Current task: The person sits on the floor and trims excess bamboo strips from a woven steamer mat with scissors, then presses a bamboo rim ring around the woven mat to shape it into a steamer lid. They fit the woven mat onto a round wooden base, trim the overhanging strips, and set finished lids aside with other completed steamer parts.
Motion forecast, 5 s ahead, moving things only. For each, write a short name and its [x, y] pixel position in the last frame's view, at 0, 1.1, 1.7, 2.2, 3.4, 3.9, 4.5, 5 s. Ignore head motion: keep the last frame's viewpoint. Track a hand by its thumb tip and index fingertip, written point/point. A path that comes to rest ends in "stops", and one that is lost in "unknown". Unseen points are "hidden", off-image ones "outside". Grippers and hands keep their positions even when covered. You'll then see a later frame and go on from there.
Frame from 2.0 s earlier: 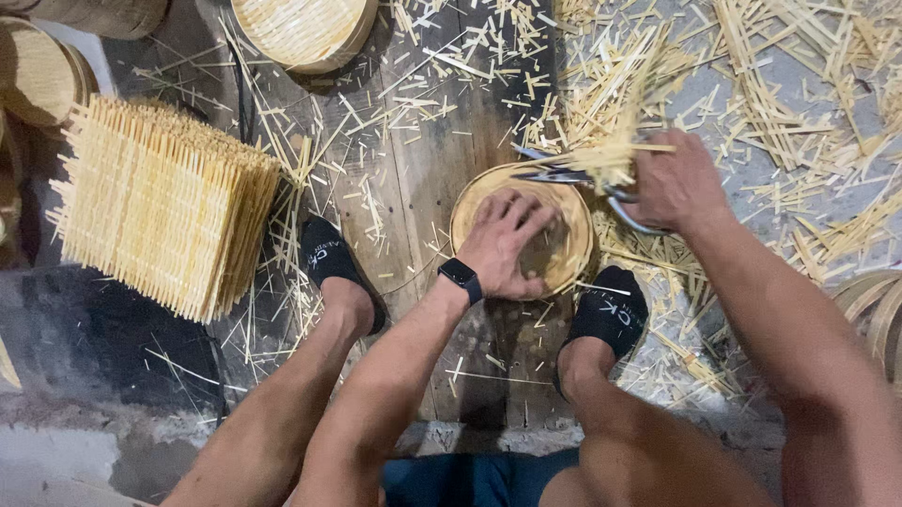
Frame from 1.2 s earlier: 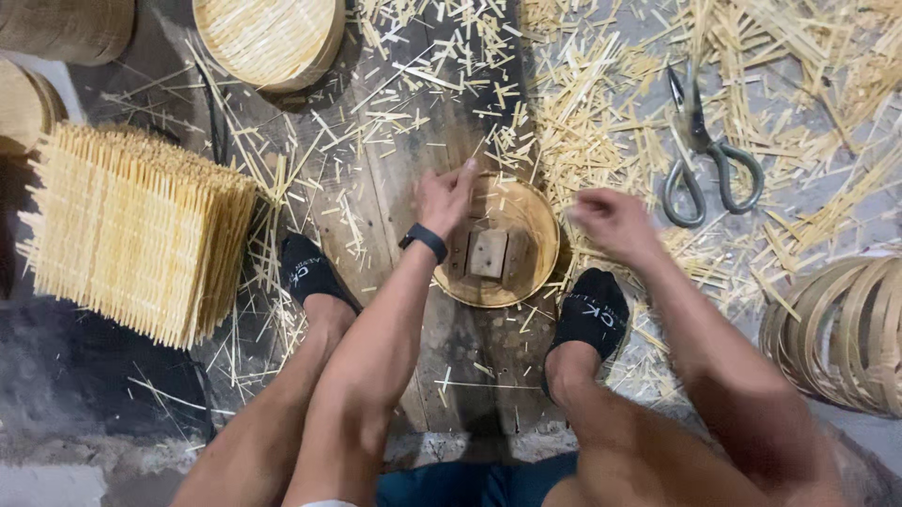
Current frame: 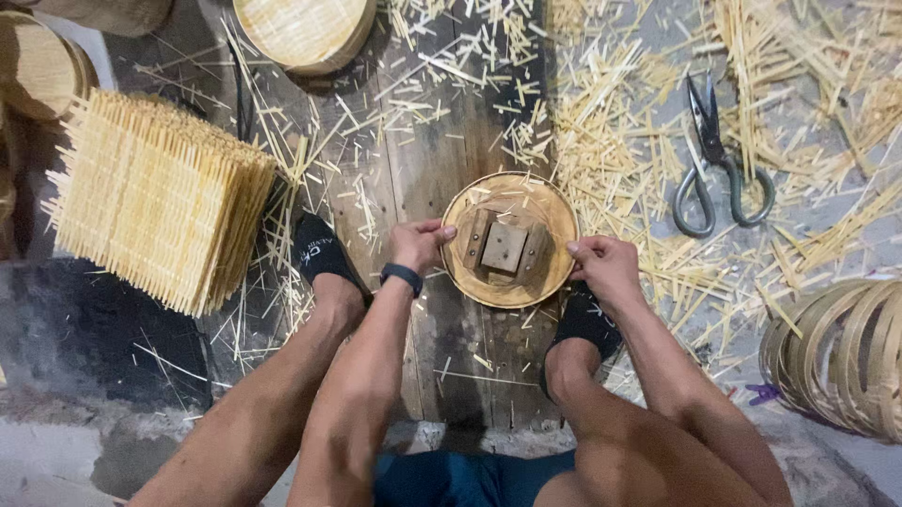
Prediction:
round wooden mold with handle: [509, 242] [526, 236] [603, 229] [618, 237] [558, 252] [449, 214] [460, 212] [460, 212]
round woven bamboo lid: [509, 239] [511, 210] [466, 194] [476, 201] outside outside [329, 14] outside
left hand: [450, 223]/[447, 218] [490, 222]/[478, 188] [400, 222]/[412, 214] [438, 267]/[464, 250] [324, 46]/[283, 14] [249, 18]/[244, 35] [259, 33]/[258, 28] [242, 11]/[208, 30]
right hand: [571, 244]/[571, 249] [508, 265]/[565, 207] [634, 268]/[639, 200] [649, 272]/[657, 217] [588, 323]/[564, 210] [446, 249]/[420, 177] outside outside

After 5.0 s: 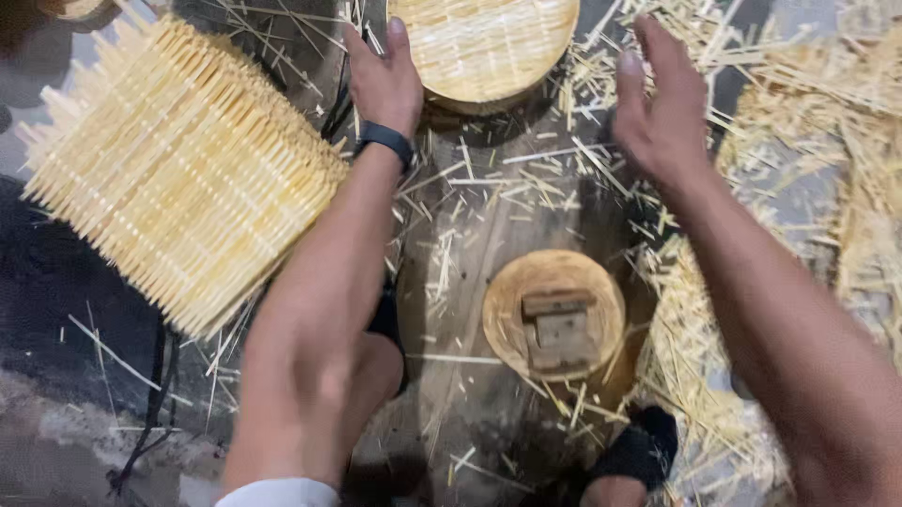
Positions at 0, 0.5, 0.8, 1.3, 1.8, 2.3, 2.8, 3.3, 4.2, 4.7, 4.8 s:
round wooden mold with handle: [554, 317] [550, 314] [571, 345] [556, 315] [558, 312] hidden hidden hidden hidden hidden hidden
woven bamboo mat: [172, 177] [172, 177] [172, 177] [178, 171] [82, 188] [582, 360] [552, 328] [573, 359] stops
bamboo rim ring: hidden hidden hidden hidden hidden hidden hidden outside outside outside [737, 496]
left hand: [395, 4]/outside [578, 351]/[568, 264] [531, 318]/[550, 309] [291, 225]/[228, 187] [145, 212]/[132, 179] [538, 410]/[537, 360] [458, 295]/[451, 283] [416, 253]/[385, 223] outside [693, 417]/[660, 459] [596, 378]/[645, 388]
right hand: [628, 52]/[641, 12] [684, 473]/[688, 422] [635, 363]/[609, 339] [601, 343]/[591, 331] [655, 362]/[631, 353] [618, 354]/[625, 332] [598, 342]/[617, 323] outside outside outside/[855, 475] outside

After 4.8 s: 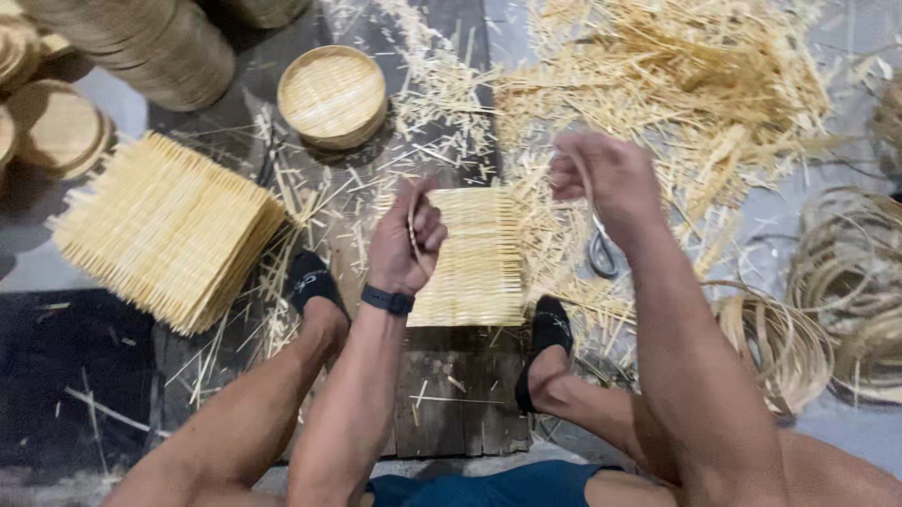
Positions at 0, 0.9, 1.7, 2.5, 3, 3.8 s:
bamboo rim ring: [505, 225] [479, 243] [453, 253] [451, 262] [453, 264] [465, 263]
left hand: [400, 180]/[434, 187] [399, 202]/[400, 230] [394, 248]/[388, 245] [394, 262]/[389, 257] [400, 262]/[394, 259] [445, 209]/[445, 207]
right hand: [569, 138]/[554, 147] [568, 182]/[569, 212] [507, 242]/[513, 233] [506, 250]/[507, 241] [507, 254]/[511, 246] [433, 328]/[430, 275]

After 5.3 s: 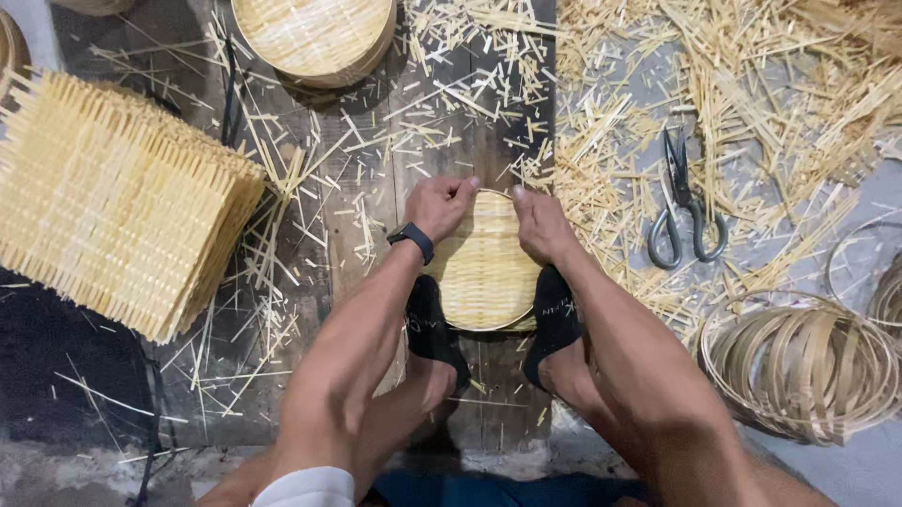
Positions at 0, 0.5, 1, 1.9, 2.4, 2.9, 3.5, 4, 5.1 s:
metal scissors: [682, 203] [682, 203] [679, 206] [657, 262] [613, 260] [588, 249] [594, 228] [582, 225] [577, 211]
round wooden mold with handle: hidden hidden [474, 252] [496, 243] [495, 245] [508, 247] stops
woven bamboo mat: [486, 262] [476, 249] [475, 251] [497, 240] [495, 246] [511, 243] [518, 245] stops
bamboo rim ring: [486, 261] [475, 247] [474, 251] [496, 241] [495, 246] [511, 245] [517, 245] [515, 254] [519, 247]
left hand: [474, 180]/[463, 196] [492, 214]/[474, 178] [427, 308]/[441, 285] [515, 275]/[488, 197] [513, 281]/[508, 206] [549, 261]/[507, 209] [543, 281]/[529, 212] [528, 298]/[541, 225] [543, 280]/[544, 209]
right hand: [515, 188]/[515, 212] [624, 174]/[603, 132] [667, 248]/[693, 232] [624, 290]/[616, 288] [579, 288]/[584, 291] [597, 273]/[628, 265] [601, 245]/[629, 228] [608, 236]/[624, 228] [624, 228]/[629, 216]

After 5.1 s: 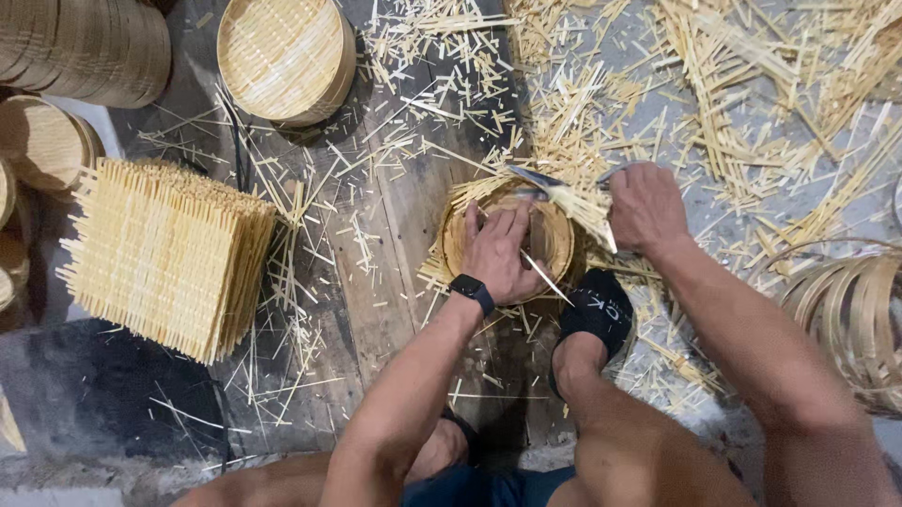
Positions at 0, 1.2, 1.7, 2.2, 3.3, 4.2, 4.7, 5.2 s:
metal scissors: [575, 193] [571, 204] [580, 206] [581, 203] [679, 173] stops
round wooden mold with handle: [510, 241] [506, 247] [498, 249] [497, 247] [502, 261] [511, 264] [505, 239] [500, 237]
woven bamboo mat: [506, 239] [504, 244] [497, 249] [496, 246] [502, 254] [511, 261] [505, 238] [489, 234]
bamboo rim ring: [507, 239] [504, 244] [497, 249] [496, 246] [502, 254] [511, 261] [505, 238] [489, 234]
left hand: [538, 268]/[525, 197] [538, 260]/[483, 208] [522, 285]/[516, 210] [541, 257]/[496, 205] [486, 200]/[476, 197] [461, 241]/[457, 239] [470, 271]/[483, 265] [457, 259]/[458, 245]
right hand: [626, 202]/[632, 189] [606, 222]/[631, 209] [606, 218]/[623, 199] [604, 212]/[621, 194] [629, 226]/[665, 200] [570, 259]/[572, 257] [563, 261]/[557, 267] [555, 254]/[584, 221]

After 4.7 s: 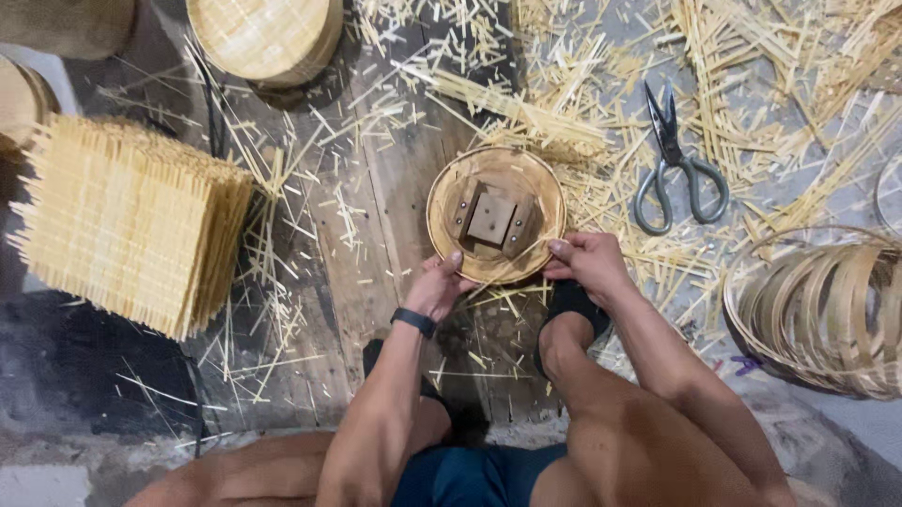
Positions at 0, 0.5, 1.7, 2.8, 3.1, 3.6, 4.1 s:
round wooden mold with handle: [495, 217] [491, 214] [617, 223] [634, 249] [634, 252] [593, 238] [493, 196]
woven bamboo mat: [496, 215] [481, 210] [426, 205] outside outside outside outside
bamboo rim ring: [496, 215] [481, 210] [426, 205] outside outside outside outside
left hand: [458, 249]/[471, 243] [445, 236]/[447, 222] [473, 227]/[458, 208] [301, 79]/[305, 53] [305, 76]/[313, 63] [350, 91]/[322, 58] [411, 191]/[393, 174]
right hand: [553, 241]/[547, 247] [546, 234]/[576, 201] [674, 232]/[641, 198] [680, 255]/[656, 226] [673, 253]/[656, 225] [644, 241]/[606, 213] [563, 195]/[536, 204]

